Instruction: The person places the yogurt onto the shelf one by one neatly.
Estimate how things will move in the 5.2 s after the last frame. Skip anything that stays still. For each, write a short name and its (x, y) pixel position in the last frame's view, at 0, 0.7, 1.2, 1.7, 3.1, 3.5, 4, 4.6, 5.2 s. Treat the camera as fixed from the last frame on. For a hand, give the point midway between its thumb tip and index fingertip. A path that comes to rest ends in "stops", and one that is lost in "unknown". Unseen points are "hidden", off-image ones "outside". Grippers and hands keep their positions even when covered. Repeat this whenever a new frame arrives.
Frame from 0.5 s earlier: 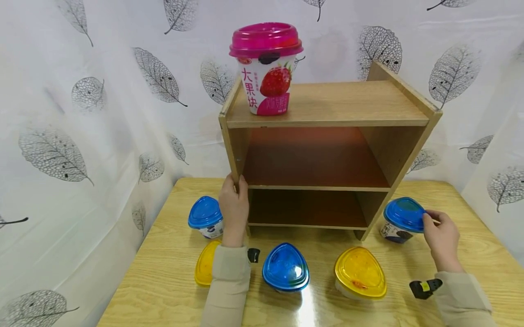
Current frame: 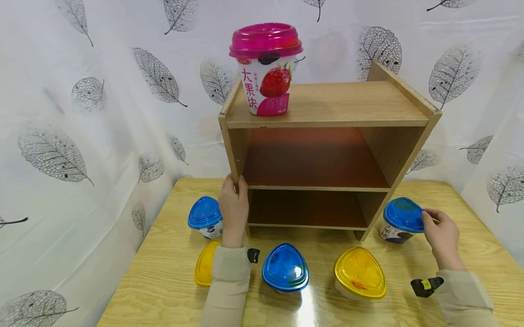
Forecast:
blue-lidded yogurt cup: (402, 221) (404, 220) (404, 221) (404, 220) hidden (405, 221) (406, 219) (411, 212) (421, 203)
right hand: (426, 212) (417, 222) (407, 223) (403, 224) unknown

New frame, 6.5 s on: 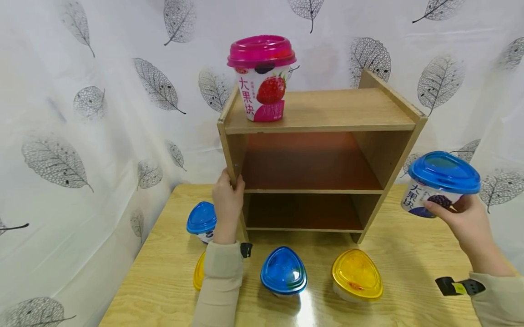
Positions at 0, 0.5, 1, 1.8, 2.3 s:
blue-lidded yogurt cup: (439, 184) (442, 178) (450, 168) (466, 151) (477, 140)
right hand: (435, 189) (439, 183) (446, 174) (462, 159) (470, 148)

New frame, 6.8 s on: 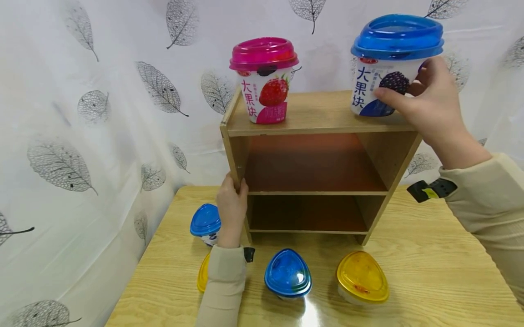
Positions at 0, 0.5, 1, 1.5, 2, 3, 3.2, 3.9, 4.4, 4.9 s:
blue-lidded yogurt cup: (391, 65) (387, 68) (385, 71) stops
right hand: (392, 71) (386, 76) (385, 77) (384, 78) (383, 79) (385, 79) (385, 79) (407, 82) (431, 110) (412, 147)

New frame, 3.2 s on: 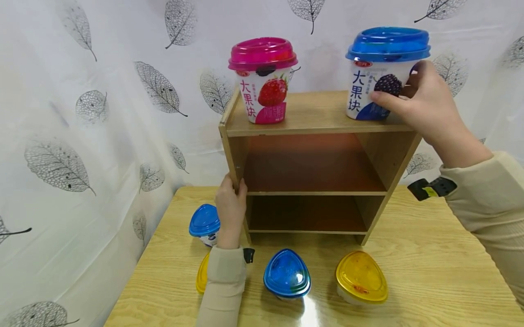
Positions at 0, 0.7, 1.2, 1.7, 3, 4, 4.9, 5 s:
right hand: (385, 79) (406, 82) (430, 110) (411, 148) (391, 205) (356, 266) stops

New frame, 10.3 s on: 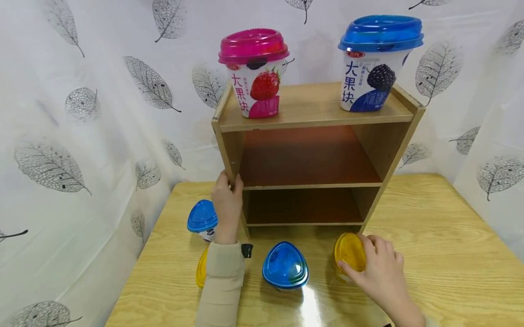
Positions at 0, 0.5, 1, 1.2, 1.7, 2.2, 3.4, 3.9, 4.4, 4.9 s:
right hand: (350, 251) (351, 255) (356, 253) (357, 254) (358, 253) (371, 248) (369, 241) (365, 237) (363, 254) (356, 264)

